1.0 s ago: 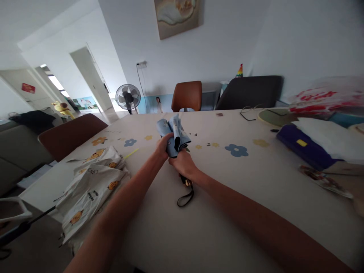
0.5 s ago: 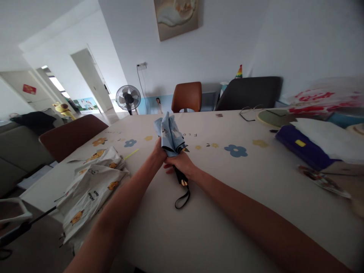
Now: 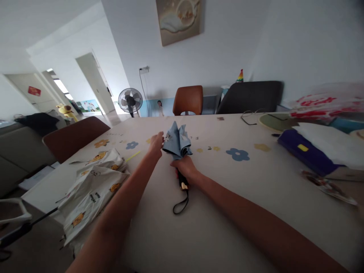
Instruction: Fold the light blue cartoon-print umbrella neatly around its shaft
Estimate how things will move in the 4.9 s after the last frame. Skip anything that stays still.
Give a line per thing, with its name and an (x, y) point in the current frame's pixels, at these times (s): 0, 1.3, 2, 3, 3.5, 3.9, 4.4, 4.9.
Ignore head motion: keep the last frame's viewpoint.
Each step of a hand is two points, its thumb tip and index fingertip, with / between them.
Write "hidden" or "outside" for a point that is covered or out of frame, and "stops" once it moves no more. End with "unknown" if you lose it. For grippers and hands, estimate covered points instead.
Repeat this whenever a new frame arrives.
light blue folding umbrella: (178, 146) (177, 149) (173, 149) (173, 150) (171, 151) stops
right hand: (171, 164)/(176, 166) (168, 164)/(174, 164) (168, 157)/(173, 165) (169, 154)/(173, 166) (172, 151)/(170, 167) (169, 156)/(172, 168) (165, 163)/(170, 168) (165, 164)/(171, 168)

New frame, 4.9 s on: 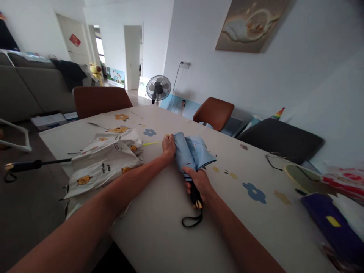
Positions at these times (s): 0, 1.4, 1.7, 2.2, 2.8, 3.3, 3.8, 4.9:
light blue folding umbrella: (191, 158) (189, 152) (185, 149) (192, 154) (201, 156) (202, 156) (204, 157) (197, 157)
left hand: (172, 135)/(174, 140) (190, 138)/(190, 143) (181, 133)/(185, 140) unknown
right hand: (183, 167)/(187, 174) (186, 163)/(183, 165) (197, 158)/(189, 163) (178, 170)/(180, 163) (189, 169)/(192, 170) (192, 168)/(194, 168) (194, 167)/(195, 166) (193, 164)/(192, 167)

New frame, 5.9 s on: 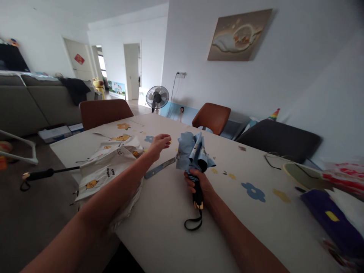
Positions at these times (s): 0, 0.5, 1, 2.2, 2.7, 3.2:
light blue folding umbrella: (193, 158) (194, 157) (193, 158) (186, 160) (185, 160) (189, 158)
left hand: (170, 138)/(170, 137) (180, 138)/(178, 140) (180, 140)/(174, 136) (171, 135)/(171, 139) (170, 140)/(169, 144) (184, 139)/(187, 146)

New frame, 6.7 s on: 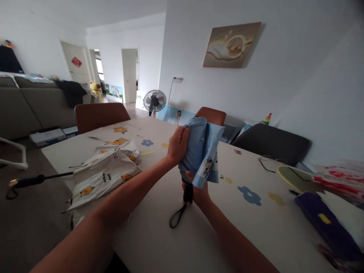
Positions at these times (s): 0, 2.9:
light blue folding umbrella: (198, 155) (191, 153)
left hand: (188, 128)/(187, 136) (184, 147)/(180, 156)
right hand: (185, 169)/(186, 181) (181, 172)/(188, 166)

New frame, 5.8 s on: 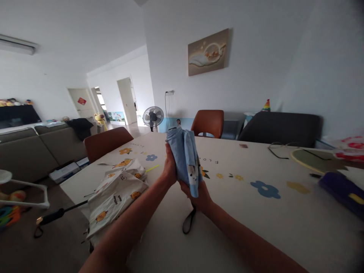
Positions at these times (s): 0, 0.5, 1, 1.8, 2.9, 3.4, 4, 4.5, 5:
light blue folding umbrella: (184, 161) (188, 158) (182, 158) (196, 163) (202, 165) (203, 162) (201, 160) (208, 163) (211, 165)
left hand: (166, 143)/(181, 146) (191, 160)/(187, 151) (185, 156)/(184, 155) (196, 161)/(197, 160) (207, 165)/(203, 162) (209, 167)/(206, 163) (196, 152)/(201, 158) (206, 162)/(207, 164) (213, 167)/(214, 159)

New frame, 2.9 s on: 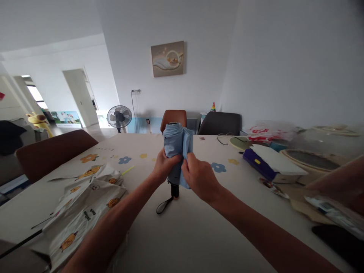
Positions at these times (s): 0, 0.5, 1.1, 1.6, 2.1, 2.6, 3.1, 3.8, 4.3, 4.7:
light blue folding umbrella: (177, 155) (177, 153) (175, 152) (181, 153) (184, 154) (188, 158) (174, 154) (172, 154) (174, 154) (175, 156)
left hand: (181, 155)/(177, 153) (182, 156)/(179, 154) (171, 145)/(175, 150) (180, 152)/(180, 154) (185, 156)/(185, 149) (191, 159)/(190, 151) (173, 150)/(174, 154) (169, 149)/(170, 151) (170, 149)/(171, 152) (171, 150)/(174, 153)
right hand: (185, 160)/(185, 165) (179, 163)/(177, 155) (173, 168)/(173, 158) (177, 171)/(174, 172) (189, 160)/(183, 158) (176, 135)/(182, 130) (183, 156)/(191, 157) (185, 166)/(186, 169) (184, 170)/(182, 170) (183, 172)/(180, 169)

